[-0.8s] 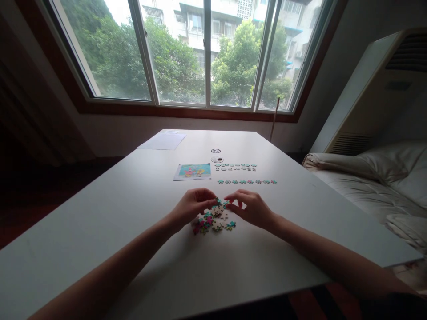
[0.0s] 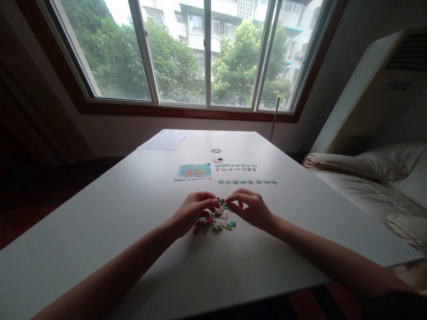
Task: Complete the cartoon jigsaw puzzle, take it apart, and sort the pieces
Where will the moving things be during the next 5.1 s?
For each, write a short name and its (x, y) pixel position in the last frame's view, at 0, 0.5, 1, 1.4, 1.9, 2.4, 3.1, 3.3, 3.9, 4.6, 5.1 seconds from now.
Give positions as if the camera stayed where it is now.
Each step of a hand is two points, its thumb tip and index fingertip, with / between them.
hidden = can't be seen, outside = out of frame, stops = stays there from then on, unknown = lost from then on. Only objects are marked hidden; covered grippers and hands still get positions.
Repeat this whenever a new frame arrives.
teal jigsaw edge piece: (222, 202) (221, 203) (222, 199) (244, 176) (242, 178) (217, 173) stops
yellow and pink jigsaw piece: hidden hidden hidden hidden hidden hidden hidden hidden (218, 208) (219, 202) (216, 196)
left hand: (220, 201)/(219, 203) (220, 203)/(220, 203) (220, 200)/(217, 199) (205, 197)/(204, 198) (205, 200)/(205, 202) (198, 199)/(199, 200) (196, 199)/(197, 201) (200, 200)/(201, 203) (213, 212)/(216, 209) (216, 204)/(216, 205) (215, 197)/(213, 201)
right hand: (229, 206)/(227, 204) (226, 212)/(223, 198) (228, 208)/(225, 199) (250, 182)/(248, 174) (247, 184)/(245, 175) (218, 174)/(218, 171) (218, 178)/(213, 177) (228, 201)/(222, 199) (226, 212)/(220, 206) (224, 203)/(223, 203) (221, 196)/(218, 197)

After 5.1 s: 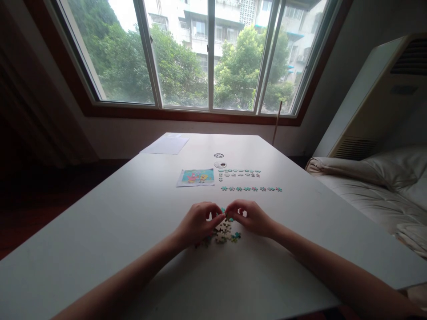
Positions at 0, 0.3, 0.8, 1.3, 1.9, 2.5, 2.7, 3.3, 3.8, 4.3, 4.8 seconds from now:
yellow and pink jigsaw piece: (225, 214) (226, 211) (228, 211) (232, 207) (251, 190) (231, 200) (230, 202) stops
left hand: (224, 216)/(221, 219) (227, 216)/(225, 222) (226, 211)/(224, 217) (229, 212)/(228, 216) (219, 207)/(218, 211) (217, 210)/(215, 212) (215, 212)/(213, 215) (214, 216)/(212, 219) (214, 217)/(214, 220) (219, 222)/(222, 220) (225, 229)/(230, 221)
right hand: (231, 214)/(227, 215) (230, 216)/(225, 209) (236, 215)/(234, 214) (241, 208)/(238, 208) (261, 193)/(258, 193) (235, 200)/(234, 200) (234, 202)/(234, 201) (232, 197)/(229, 196) (230, 203)/(229, 203) (238, 229)/(233, 226) (238, 232)/(236, 228)

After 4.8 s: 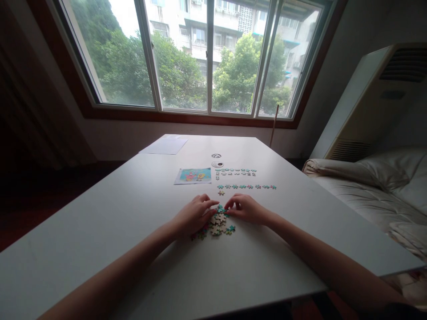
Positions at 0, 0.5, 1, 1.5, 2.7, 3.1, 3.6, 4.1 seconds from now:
green multicolored jigsaw piece: (220, 208) (220, 210) (218, 205) (224, 200) (230, 197) stops
left hand: (216, 210)/(221, 205) (217, 211)/(218, 213) (214, 207)/(214, 212) (217, 208)/(217, 212) (211, 206)/(211, 210) (211, 208)/(211, 212) (215, 216)/(215, 218) (218, 213)/(216, 217)
right hand: (228, 213)/(226, 211) (224, 212)/(224, 211) (227, 208)/(226, 204) (233, 202)/(231, 202) (236, 197)/(235, 197) (232, 227)/(229, 219) (227, 220)/(226, 218) (228, 210)/(226, 208)

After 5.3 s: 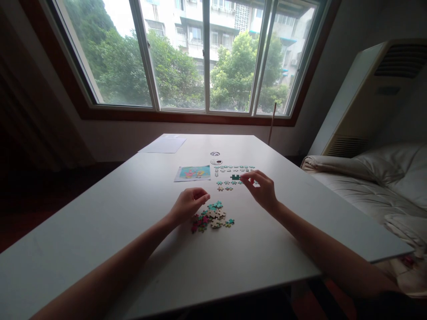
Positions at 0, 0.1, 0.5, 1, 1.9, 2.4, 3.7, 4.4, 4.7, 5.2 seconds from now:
dark teal jigsaw edge piece: (236, 178) (235, 178) (227, 173) (219, 174) stops
teal jigsaw piece: hidden hidden hidden hidden (214, 205) (212, 207) (215, 199) (229, 175) (229, 175) (235, 188)
left hand: (210, 196)/(208, 201) (210, 196)/(208, 202) (206, 195)/(205, 200) (202, 193)/(202, 199) (207, 199)/(207, 204) (209, 207)/(212, 207) (211, 200)/(212, 199) stops
right hand: (244, 180)/(242, 179) (243, 180)/(242, 180) (231, 175)/(231, 175) (223, 174)/(224, 173) (221, 207)/(215, 201) (218, 208)/(213, 206) (220, 200)/(219, 199) (239, 176)/(236, 176) (237, 178)/(235, 177) (239, 186)/(240, 187)

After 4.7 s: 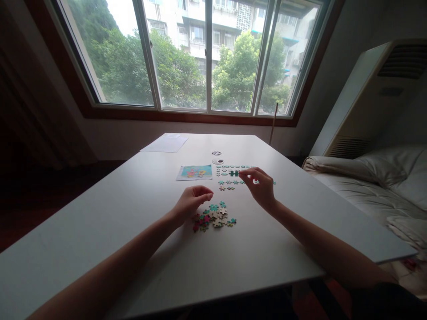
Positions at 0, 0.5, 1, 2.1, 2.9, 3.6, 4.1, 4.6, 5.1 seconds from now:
teal jigsaw piece: (234, 173) (239, 187) (240, 189) hidden hidden hidden (239, 188) stops
turquoise jigsaw edge piece: hidden hidden hidden (222, 205) (220, 199) (217, 195) (235, 175) (234, 176) (229, 173)
left hand: (214, 196)/(213, 196) (214, 197)/(213, 196) (214, 197)/(214, 197) (214, 201)/(215, 202) (218, 203)/(218, 205) (216, 198)/(216, 203) (215, 198)/(215, 202) (214, 198)/(214, 201) (208, 197)/(208, 200)
right hand: (243, 176)/(240, 176) (243, 185)/(244, 186) (245, 188)/(245, 189) (227, 207)/(223, 203) (222, 200)/(222, 198) (221, 202)/(219, 193) (239, 182)/(238, 174) (238, 182)/(237, 175) (231, 175)/(231, 173)

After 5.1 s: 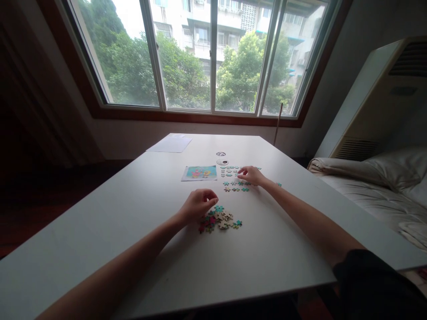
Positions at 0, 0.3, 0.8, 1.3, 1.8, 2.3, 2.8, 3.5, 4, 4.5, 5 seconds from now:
yellow-green jigsaw piece: hidden hidden (228, 213) (231, 212) (231, 207) (228, 202) (229, 201) (250, 176) (250, 177) (257, 187) (258, 191)
left hand: (217, 199)/(217, 202) (216, 199)/(216, 202) (217, 202)/(218, 205) (228, 210)/(227, 211) (232, 210)/(229, 208) (229, 209)/(225, 202) (229, 208)/(226, 200) (225, 205)/(223, 203) stops
right hand: (238, 177)/(239, 175) (237, 177)/(237, 175) (233, 210)/(229, 205) (235, 211)/(235, 210) (236, 209)/(235, 209) (237, 204)/(233, 197) (235, 203)/(234, 202) (259, 180)/(256, 178) (259, 182)/(255, 180) (262, 188)/(261, 188) (262, 190)/(260, 191)

